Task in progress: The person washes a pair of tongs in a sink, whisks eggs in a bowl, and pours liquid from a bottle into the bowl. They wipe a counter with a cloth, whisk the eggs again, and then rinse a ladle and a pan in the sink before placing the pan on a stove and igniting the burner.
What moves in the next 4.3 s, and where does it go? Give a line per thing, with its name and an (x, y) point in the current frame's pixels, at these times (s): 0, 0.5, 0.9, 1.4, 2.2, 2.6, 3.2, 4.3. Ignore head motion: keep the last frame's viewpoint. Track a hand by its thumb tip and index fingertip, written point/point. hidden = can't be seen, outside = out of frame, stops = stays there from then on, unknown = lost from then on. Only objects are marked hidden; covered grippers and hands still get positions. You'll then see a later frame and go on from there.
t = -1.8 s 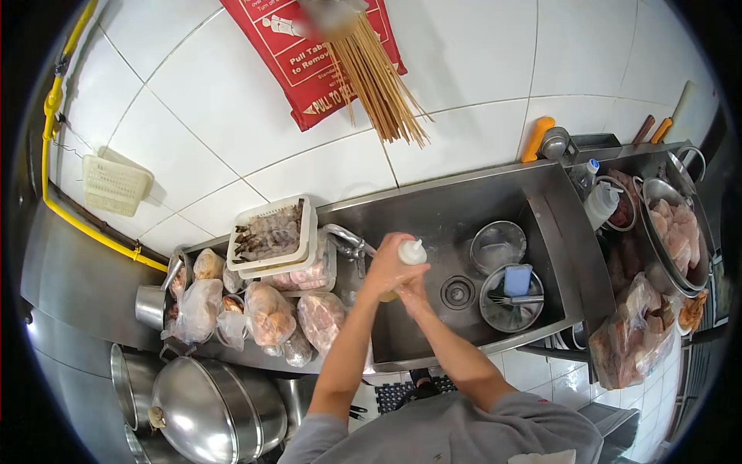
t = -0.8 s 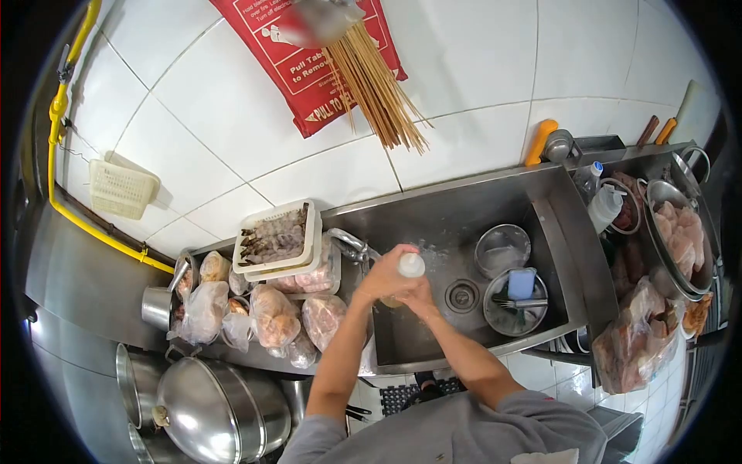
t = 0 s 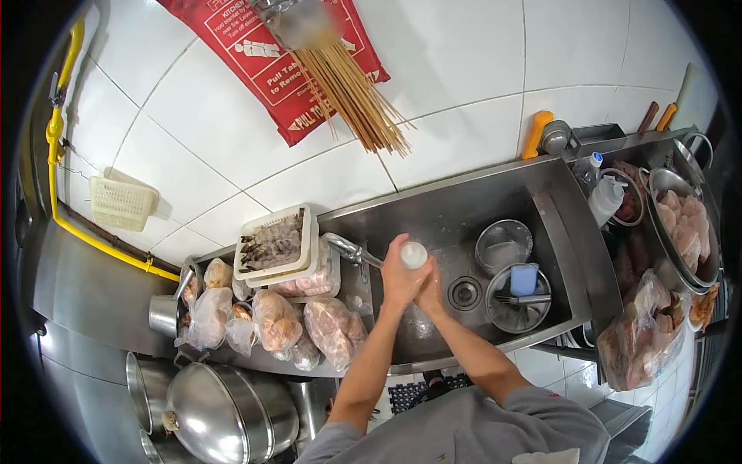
squeeze bottle of yellow oil with white cap: (412, 264) (426, 284) (465, 330) outside outside hidden hidden hidden
left hand: (429, 261)/(404, 237) (443, 278)/(432, 242) (484, 352)/(497, 304) outside outside unknown
right hand: (400, 279)/(416, 255) (425, 305)/(422, 254) (463, 364)/(455, 324) outside outside unknown

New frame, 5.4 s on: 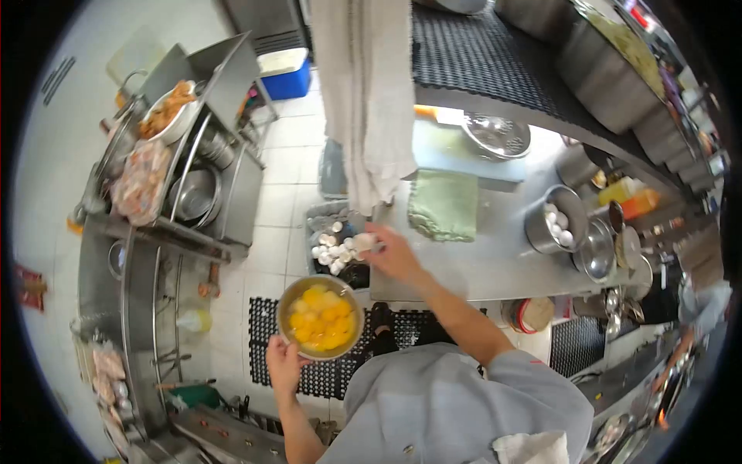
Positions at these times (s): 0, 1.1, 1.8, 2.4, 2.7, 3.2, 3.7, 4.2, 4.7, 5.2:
steel bowl of cracked eggs: (320, 317) (316, 292) (287, 325) (275, 332) (280, 327) (303, 330) (301, 308) (269, 267) (263, 259) (261, 246)
light green cloth: (443, 205) (558, 280) (417, 243) (365, 258) (441, 209) stops
metal tongs: hidden hidden hidden hidden hidden hidden (346, 290) (270, 257) (269, 262) (277, 253)
left hand: (294, 341)/(292, 343) (282, 316)/(279, 315) (264, 354)/(260, 355) (258, 364)/(254, 366) (264, 358)/(260, 362) (286, 361)/(288, 363) (282, 335)/(281, 339) (250, 289)/(246, 295) (240, 278)/(238, 281) (236, 265)/(235, 267)
right hand: (373, 246)/(378, 223) (563, 273)/(575, 269) (446, 231)/(443, 238) (386, 262)/(380, 246) (423, 149)/(431, 139) (443, 106)/(455, 92) (385, 281)/(369, 268) (296, 258)/(285, 254) (285, 251)/(279, 248) (290, 242)/(283, 238)

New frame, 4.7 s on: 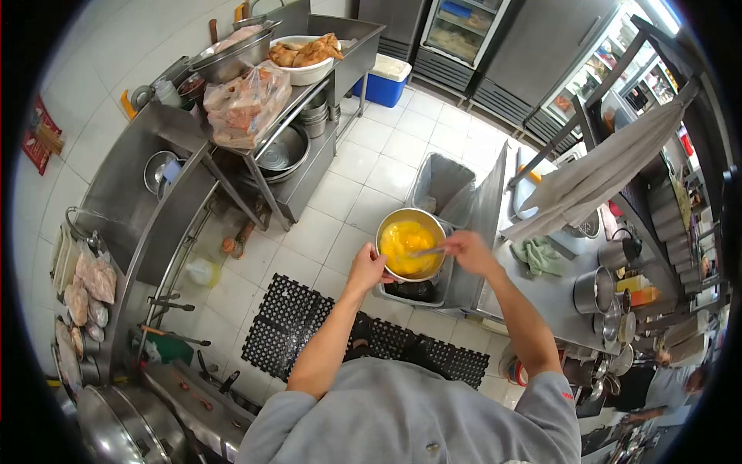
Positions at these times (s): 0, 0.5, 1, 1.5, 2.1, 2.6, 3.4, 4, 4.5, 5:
steel bowl of cracked eggs: (410, 245) (418, 232) (423, 227) (424, 227) (425, 225) (426, 222) (416, 220) stops
metal tongs: (429, 251) (442, 245) (446, 224) (447, 236) (445, 229) (448, 215) (447, 219) (442, 212) (439, 233) (437, 207)
left hand: (384, 254)/(379, 257) (391, 241)/(385, 242) (397, 236)/(392, 237) (399, 234)/(394, 235) (400, 232)/(394, 233) (399, 231)/(394, 232) (392, 232)/(386, 232) (391, 233)/(385, 234) (394, 232)/(387, 234) (388, 234)/(382, 236)
right hand: (454, 246)/(447, 241) (462, 240)/(455, 234) (466, 233)/(460, 230) (468, 232)/(462, 229) (462, 227)/(458, 223) (464, 225)/(459, 222) (466, 227)/(460, 226) (463, 223)/(455, 220) (459, 223)/(453, 220) (454, 218)/(449, 214)

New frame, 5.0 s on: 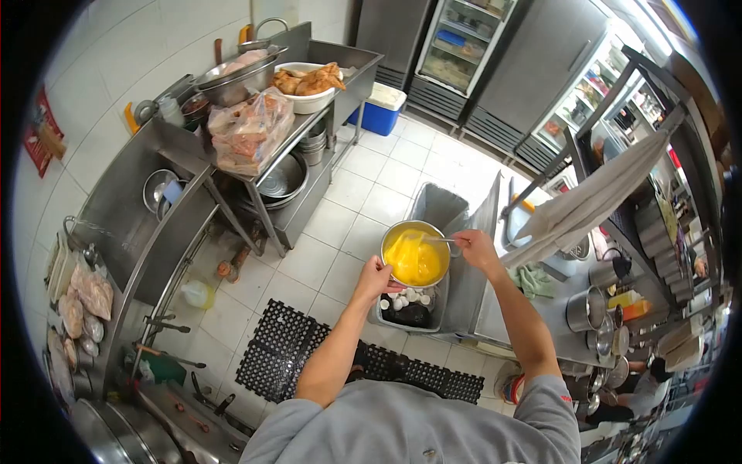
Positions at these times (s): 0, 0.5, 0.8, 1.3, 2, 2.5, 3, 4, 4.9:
steel bowl of cracked eggs: (415, 254) (378, 264) (324, 281) (180, 300) (104, 303) (87, 275) (88, 260) (94, 313) (97, 329)
metal tongs: (438, 239) (401, 255) (336, 257) (188, 274) (109, 280) (79, 258) (68, 224) (147, 254) (127, 236)
left hand: (392, 265)/(386, 266) (356, 282)/(350, 287) (306, 303)/(303, 308) (180, 325)/(179, 330) (109, 326)/(110, 330) (92, 298)/(94, 300) (92, 282)/(93, 286) (100, 331)/(100, 331) (104, 346)/(105, 347)
right hand: (454, 248)/(449, 245) (412, 254)/(406, 254) (358, 250)/(351, 253) (195, 259)/(191, 260) (103, 261)/(103, 264) (82, 248)/(82, 251) (71, 201)/(66, 206) (156, 240)/(153, 237) (130, 226)/(135, 225)

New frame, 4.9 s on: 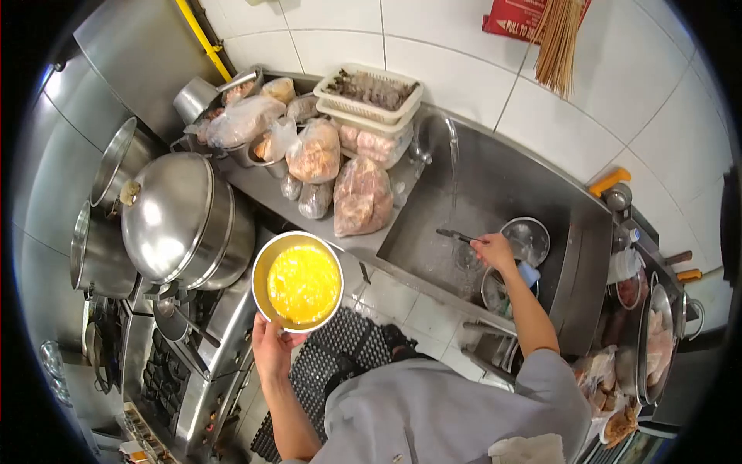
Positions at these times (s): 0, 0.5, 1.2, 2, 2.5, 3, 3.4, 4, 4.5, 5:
steel bowl of cracked eggs: (298, 282) (290, 308) (277, 326) (227, 429) outside outside outside outside outside outside
metal tongs: (459, 237) (450, 197) (441, 190) hidden hidden outside hidden hidden hidden hidden
left hand: (277, 318)/(277, 314) (274, 344)/(275, 340) (267, 364)/(265, 357) (240, 450)/(242, 449) outside outside outside outside outside outside
right hand: (473, 245)/(476, 247) (453, 186)/(461, 189) (437, 177)/(441, 171) (418, 161)/(421, 159) (271, 399)/(262, 389) outside unknown

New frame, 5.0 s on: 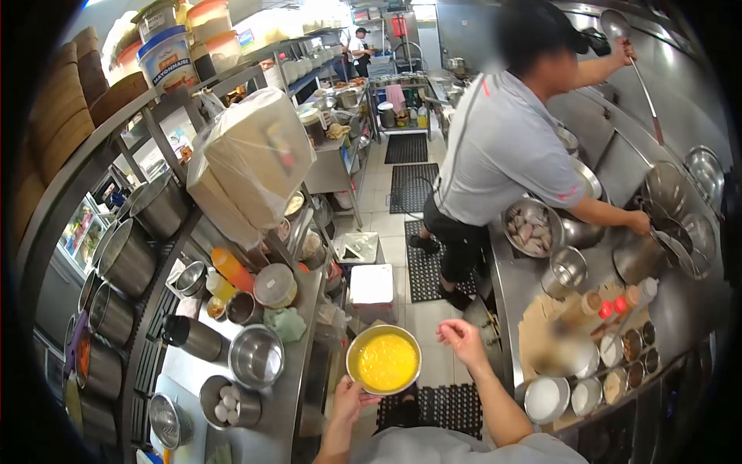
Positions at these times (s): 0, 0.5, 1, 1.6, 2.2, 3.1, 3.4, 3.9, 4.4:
steel bowl of cracked eggs: (384, 360) (373, 277) (367, 189) (382, 133) (388, 119) (385, 106) (386, 98) (373, 89) (355, 80)
left hand: (364, 379)/(362, 377) (358, 292)/(357, 294) (358, 201)/(357, 203) (374, 139)/(373, 141) (378, 121)/(379, 122) (377, 107)/(377, 109) (380, 101)/(379, 102) (366, 91)/(366, 93) (351, 92)/(352, 95)
right hand: (444, 329)/(440, 328) (448, 252)/(447, 252) (474, 248)/(478, 249) (448, 219)/(451, 222) (414, 167)/(415, 170) (423, 125)/(423, 128) (395, 94)/(396, 96) (381, 87)/(382, 87) (361, 76)/(362, 75)

